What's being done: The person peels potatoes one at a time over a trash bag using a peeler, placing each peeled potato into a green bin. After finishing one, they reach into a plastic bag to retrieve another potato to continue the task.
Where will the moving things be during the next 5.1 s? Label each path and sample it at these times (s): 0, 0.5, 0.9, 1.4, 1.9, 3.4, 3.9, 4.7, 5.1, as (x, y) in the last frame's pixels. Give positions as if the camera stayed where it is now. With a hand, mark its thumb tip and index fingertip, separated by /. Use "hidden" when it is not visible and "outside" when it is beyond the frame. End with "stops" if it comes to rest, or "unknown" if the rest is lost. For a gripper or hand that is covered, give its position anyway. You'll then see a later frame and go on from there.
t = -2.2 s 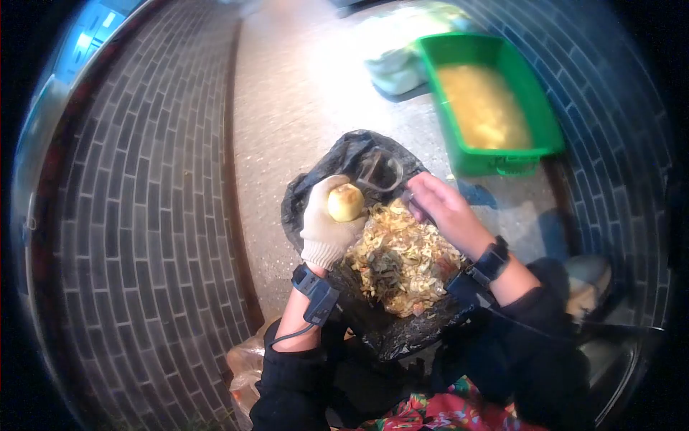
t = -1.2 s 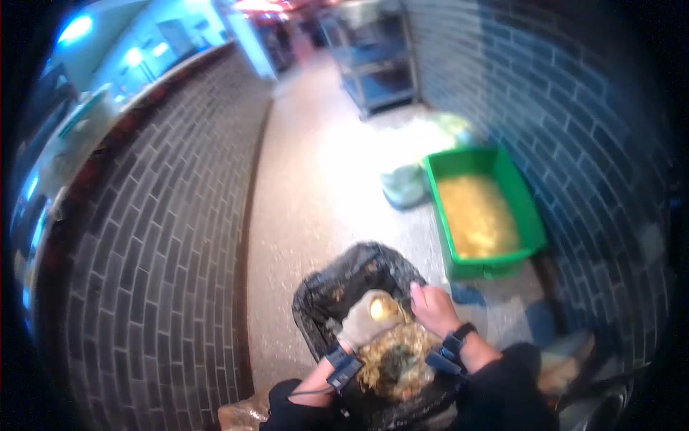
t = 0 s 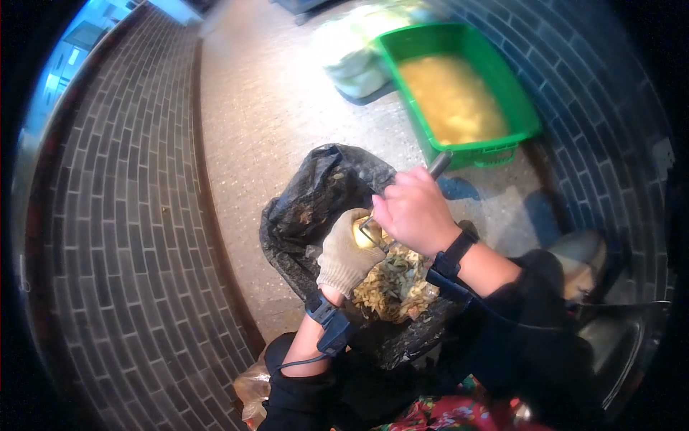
partly peeled yellow potato: (366, 233) (357, 238) (360, 235) (358, 238) (361, 238) (360, 246) (355, 238) (350, 243) (353, 243)
metal Y-shaped peeler: (382, 223) (388, 198) (379, 228) (383, 201) (379, 232) (381, 200) (373, 218) (369, 228) (368, 232)
left hand: (383, 244)/(365, 215) (381, 252)/(364, 216) (378, 251)/(360, 215) (378, 252)/(359, 215) (375, 253)/(359, 218) (380, 260)/(366, 219) (378, 254)/(355, 220) (371, 257)/(348, 219) (370, 257)/(351, 220)
right hand: (375, 202)/(394, 215) (390, 176)/(404, 194) (374, 201)/(389, 215) (385, 181)/(399, 198) (373, 203)/(387, 218) (387, 181)/(398, 198) (376, 194)/(387, 211) (365, 198)/(383, 218) (366, 204)/(377, 219)

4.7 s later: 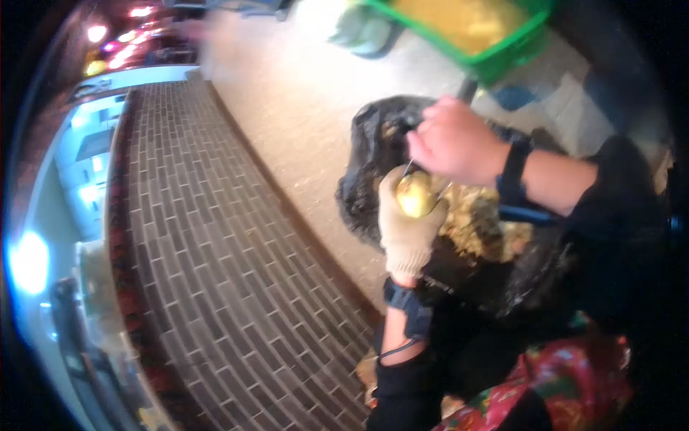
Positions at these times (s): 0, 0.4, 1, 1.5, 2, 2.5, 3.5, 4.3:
partly peeled yellow potato: (417, 195) (420, 195) (406, 197) (416, 200) (403, 190) (401, 187) (427, 188) (409, 188)
metal Y-shaped peeler: (426, 172) (427, 177) (422, 170) (434, 148) (436, 145) (452, 141) (429, 176) (424, 160)
left hand: (444, 203)/(405, 171) (443, 203)/(409, 171) (434, 206)/(401, 175) (427, 208)/(404, 172) (374, 181)/(401, 171) (382, 178)/(394, 166) (444, 194)/(412, 167) (430, 190)/(388, 166)
right hand: (407, 143)/(438, 156) (411, 148)/(432, 160) (412, 141)/(434, 152) (418, 135)/(441, 140) (417, 122)/(445, 132) (418, 125)/(443, 130) (405, 150)/(432, 157) (412, 132)/(438, 150)

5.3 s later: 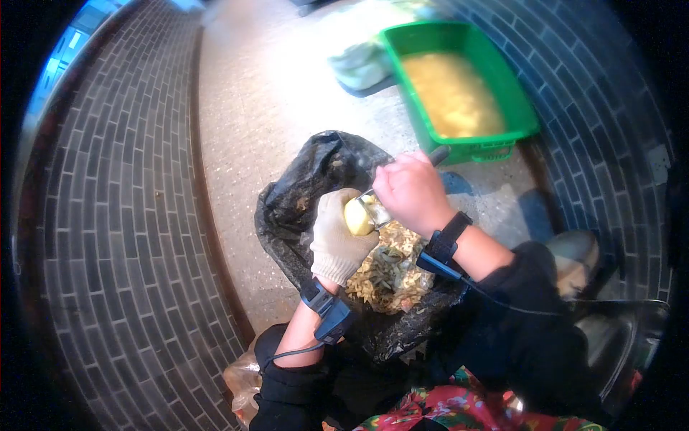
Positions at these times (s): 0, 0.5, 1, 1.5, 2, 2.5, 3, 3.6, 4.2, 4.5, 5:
partly peeled yellow potato: (360, 217) (356, 222) (348, 219) (353, 225) (344, 217) (357, 222) (351, 215) (392, 234) (359, 217) (364, 221) (345, 216)
metal Y-shaped peeler: (378, 201) (377, 194) (368, 210) (387, 184) (370, 202) (375, 196) (376, 196) (382, 190) (377, 208) (379, 197) (373, 205)
left hand: (369, 227)/(352, 194) (371, 234)/(353, 200) (364, 228)/(344, 199) (370, 237)/(350, 203) (362, 228)/(339, 199) (371, 236)/(351, 203) (367, 225)/(344, 195) (397, 247)/(387, 209) (369, 231)/(354, 199) (374, 234)/(359, 204) (358, 229)/(337, 199)
right hand: (375, 172)/(389, 191) (377, 169)/(390, 188) (367, 182)/(380, 202) (380, 165)/(392, 182) (371, 175)/(382, 194) (376, 172)/(385, 189) (378, 168)/(390, 188) (385, 172)/(395, 187) (378, 176)/(388, 198) (385, 171)/(396, 190) (372, 175)/(385, 197)

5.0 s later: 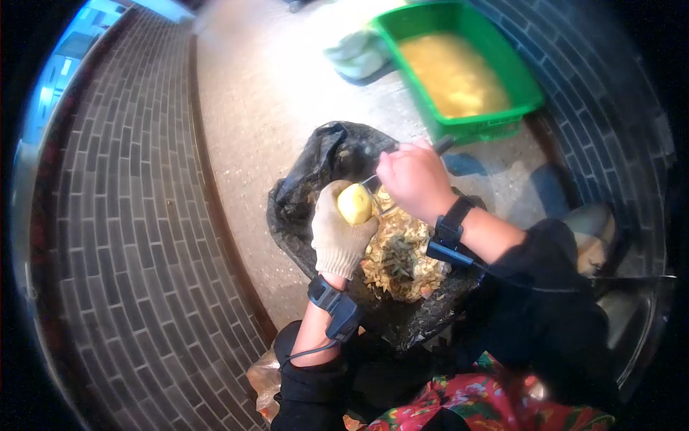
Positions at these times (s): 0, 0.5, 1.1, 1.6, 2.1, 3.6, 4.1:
partly peeled yellow potato: (355, 204) (369, 213) (356, 206) (368, 210) (364, 201) (341, 204) (421, 108)
metal Y-shaped peeler: (382, 190) (390, 172) (373, 187) (380, 199) (383, 187) (402, 159) (487, 109)
left hand: (370, 216)/(345, 186) (385, 223)/(365, 190) (375, 218)/(347, 185) (380, 222)/(359, 189) (379, 213)/(357, 180) (359, 194)/(328, 187) (423, 112)/(423, 113)
right hand: (378, 158)/(394, 180) (377, 161)/(389, 177) (366, 158)/(384, 174) (371, 169)/(385, 184) (383, 156)/(392, 173) (406, 130)/(418, 177) (505, 88)/(487, 120)

